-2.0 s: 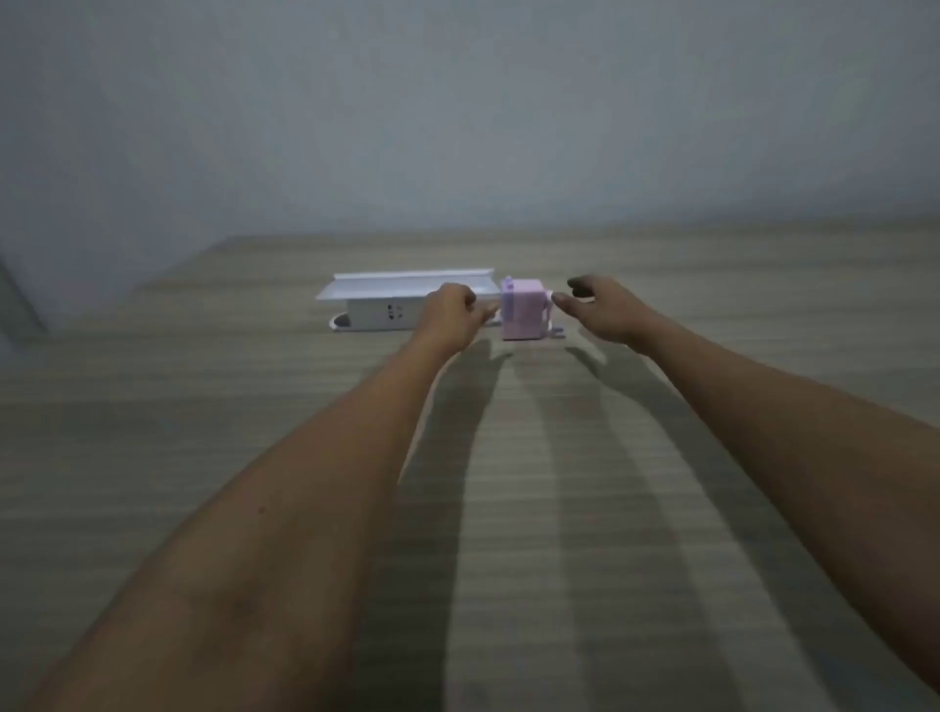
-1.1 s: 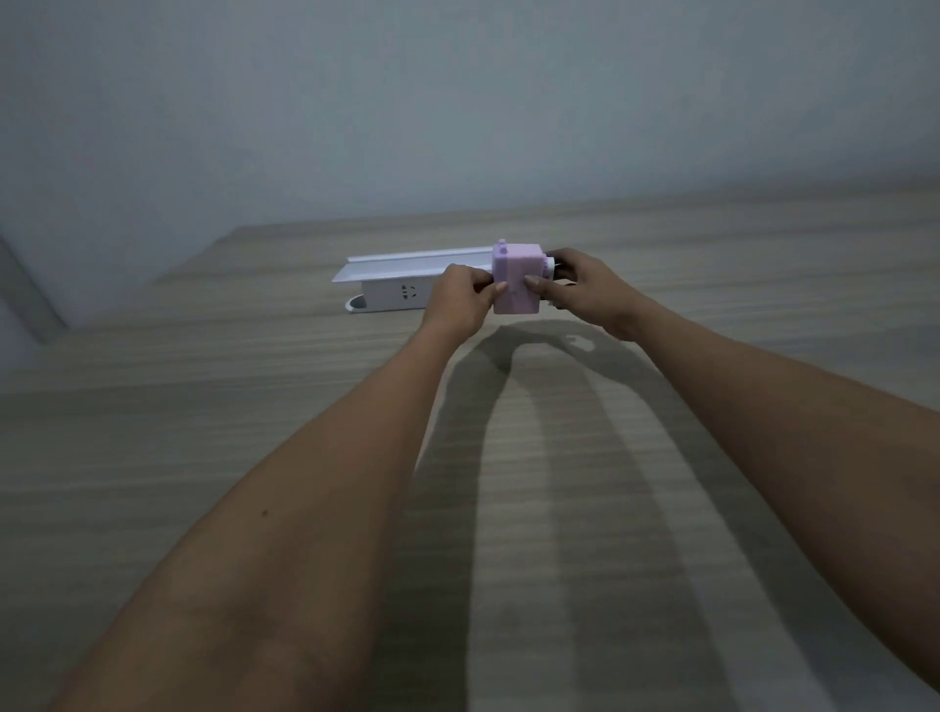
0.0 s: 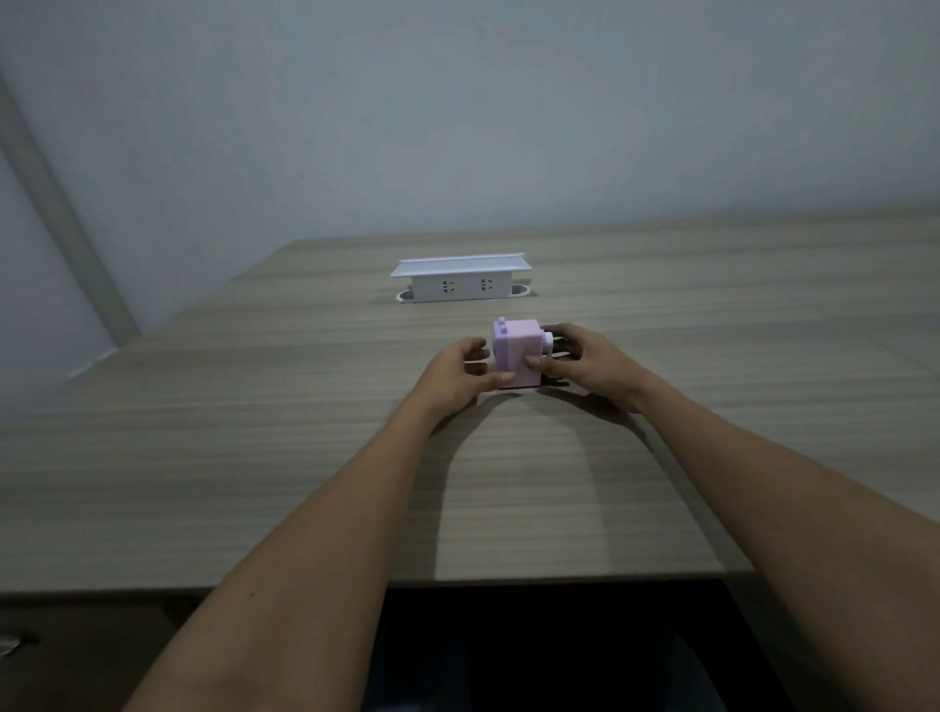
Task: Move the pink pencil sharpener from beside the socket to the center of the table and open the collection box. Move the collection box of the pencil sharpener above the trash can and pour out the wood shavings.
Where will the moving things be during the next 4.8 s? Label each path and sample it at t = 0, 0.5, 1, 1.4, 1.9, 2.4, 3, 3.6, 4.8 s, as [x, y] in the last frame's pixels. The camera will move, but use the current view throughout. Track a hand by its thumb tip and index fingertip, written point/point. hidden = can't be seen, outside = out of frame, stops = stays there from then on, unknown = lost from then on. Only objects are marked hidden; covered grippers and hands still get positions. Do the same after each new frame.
pink shavings collection box: hidden [490, 369] [443, 356] [520, 298] [733, 282] outside outside outside outside
left hand: [515, 384]/[485, 348] [491, 392]/[480, 354] [432, 377]/[417, 340] [506, 326]/[488, 286] [717, 306]/[690, 262] outside outside outside outside
right hand: [533, 365]/[532, 337] [537, 374]/[534, 346] [536, 362]/[544, 315] [555, 309]/[555, 275] [763, 307]/[753, 271] outside outside outside outside

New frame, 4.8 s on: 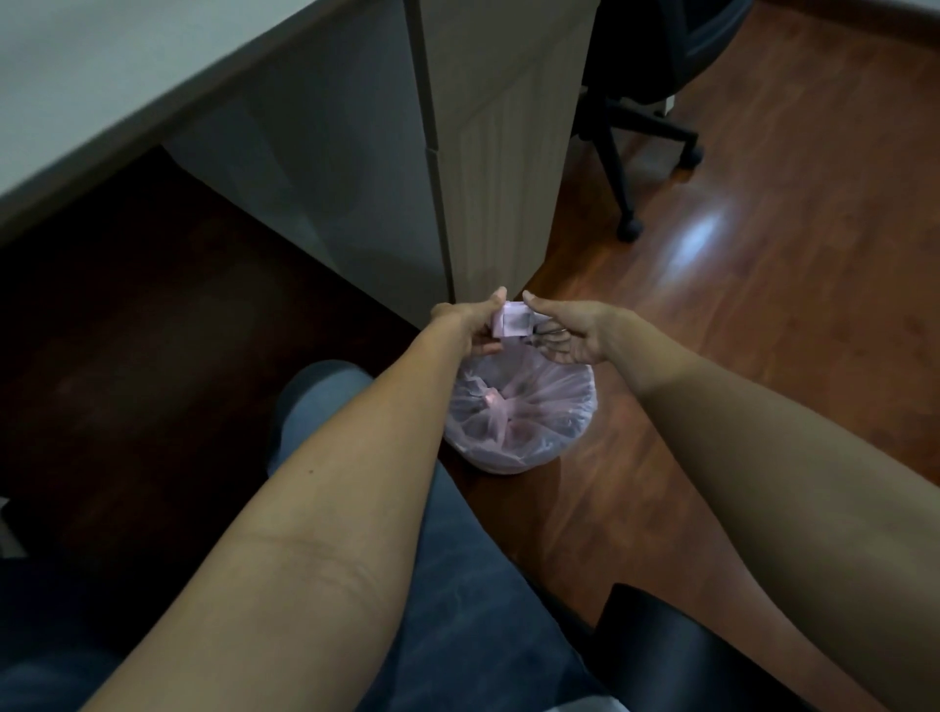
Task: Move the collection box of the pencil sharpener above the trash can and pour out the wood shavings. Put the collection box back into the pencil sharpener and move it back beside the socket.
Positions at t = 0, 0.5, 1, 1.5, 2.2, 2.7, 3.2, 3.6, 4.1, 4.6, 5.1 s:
pink shavings collection box: [514, 320] [506, 325] [503, 337] [508, 305] [501, 32] outside hidden hidden outside outside outside
left hand: [512, 290]/[489, 315] [507, 296]/[486, 318] [502, 314]/[476, 335] [501, 314]/[490, 309] [486, 90]/[465, 37] outside unknown
right hand: [521, 298]/[535, 331] [509, 299]/[521, 325] [512, 322]/[520, 335] [521, 311]/[523, 305] [530, 91]/[521, 22] outside unknown

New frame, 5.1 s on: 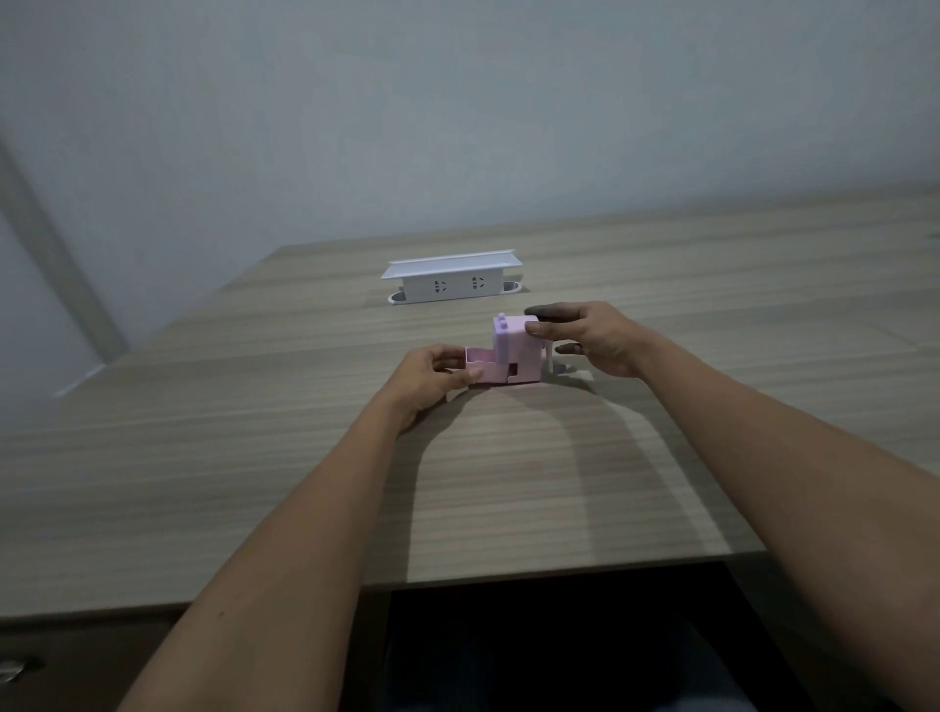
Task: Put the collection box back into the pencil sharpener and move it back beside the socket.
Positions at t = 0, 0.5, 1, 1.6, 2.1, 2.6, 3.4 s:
pink pencil sharpener: [519, 348] [519, 347] [514, 351] [518, 348] [535, 276] stops
left hand: [476, 376]/[469, 357] [478, 371]/[469, 352] [500, 383]/[487, 360] [513, 351]/[502, 327] [533, 278]/[522, 264] [532, 286]/[523, 276] [484, 288]/[462, 281]
right hand: [531, 330]/[526, 316] [534, 331]/[528, 317] [529, 333]/[522, 318] [539, 363]/[531, 344] [552, 287]/[545, 273] [553, 291]/[547, 278] [543, 282]/[553, 270]

